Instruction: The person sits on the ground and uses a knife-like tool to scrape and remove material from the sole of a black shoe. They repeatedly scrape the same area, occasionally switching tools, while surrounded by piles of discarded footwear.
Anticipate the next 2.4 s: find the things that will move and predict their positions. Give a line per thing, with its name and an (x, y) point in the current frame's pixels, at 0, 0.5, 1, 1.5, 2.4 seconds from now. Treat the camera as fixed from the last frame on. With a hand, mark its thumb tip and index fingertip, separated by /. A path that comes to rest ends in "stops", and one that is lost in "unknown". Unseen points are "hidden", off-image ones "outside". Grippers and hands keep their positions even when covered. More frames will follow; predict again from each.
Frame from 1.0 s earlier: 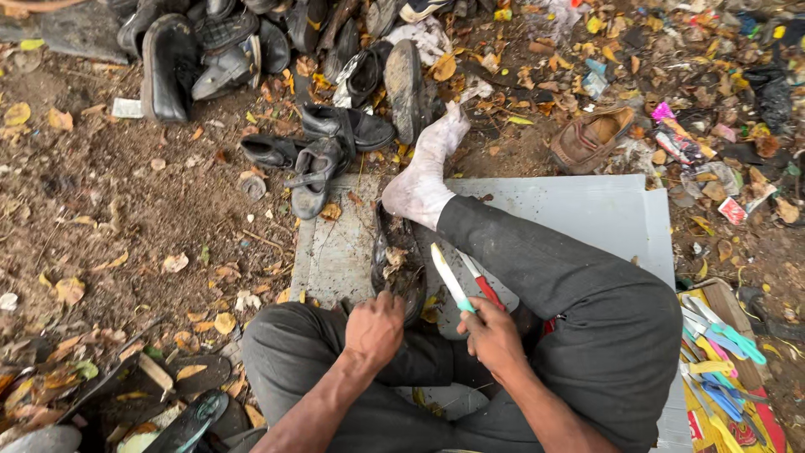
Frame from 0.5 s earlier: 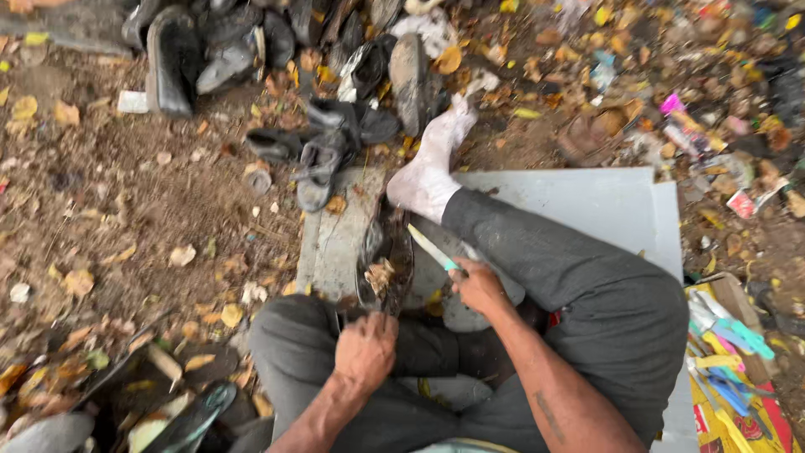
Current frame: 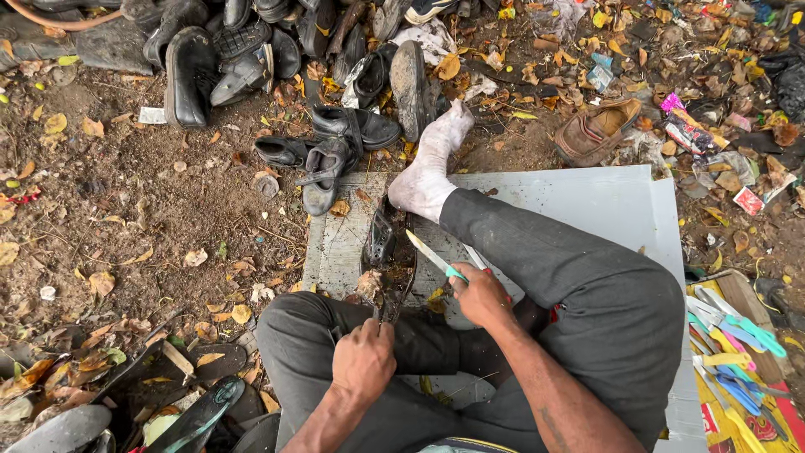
teal-handled knife: (441, 263) (422, 279) (433, 253) (420, 305) (447, 247)
left hand: (385, 352)/(384, 339) (378, 339)/(371, 345) (373, 272)/(360, 269) (359, 239)/(347, 243) (371, 257)/(368, 273)
right hand: (453, 280)/(453, 269) (434, 291)/(432, 284) (443, 273)/(437, 273) (425, 300)/(419, 313) (456, 275)/(450, 278)

